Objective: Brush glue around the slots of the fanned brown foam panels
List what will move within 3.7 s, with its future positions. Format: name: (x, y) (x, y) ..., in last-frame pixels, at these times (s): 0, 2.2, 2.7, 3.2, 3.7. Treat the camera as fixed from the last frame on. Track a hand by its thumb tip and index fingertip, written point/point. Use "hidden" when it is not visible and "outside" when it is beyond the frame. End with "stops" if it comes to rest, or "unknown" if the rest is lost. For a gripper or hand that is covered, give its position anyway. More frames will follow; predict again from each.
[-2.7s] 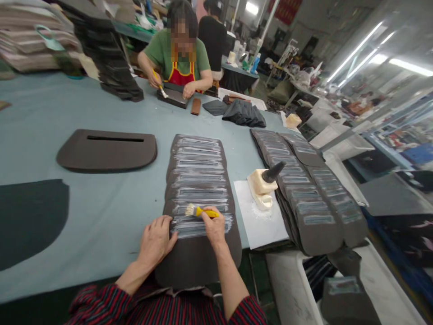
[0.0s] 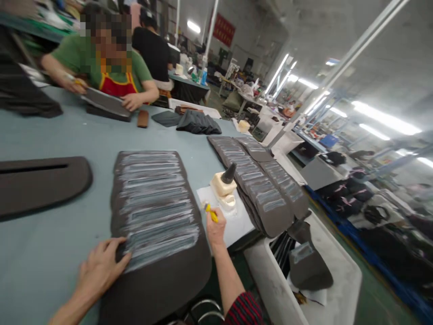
yellow-handled glue brush: (211, 213) (195, 202) (232, 210) (308, 223) (301, 166)
fanned stack of brown foam panels: (160, 252) (157, 256) (196, 212) (273, 235) (293, 187)
right hand: (209, 215)/(206, 215) (193, 215)/(187, 210) (228, 224)/(225, 219) (303, 240)/(295, 231) (300, 175)/(295, 173)

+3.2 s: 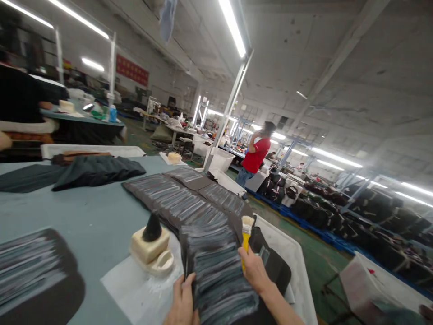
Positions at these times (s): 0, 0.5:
yellow-handled glue brush: (246, 237) (231, 181)
fanned stack of brown foam panels: (218, 275) (229, 203)
left hand: (192, 302)/(196, 270) (214, 208)/(210, 199)
right hand: (247, 258)/(238, 254) (233, 189)/(229, 189)

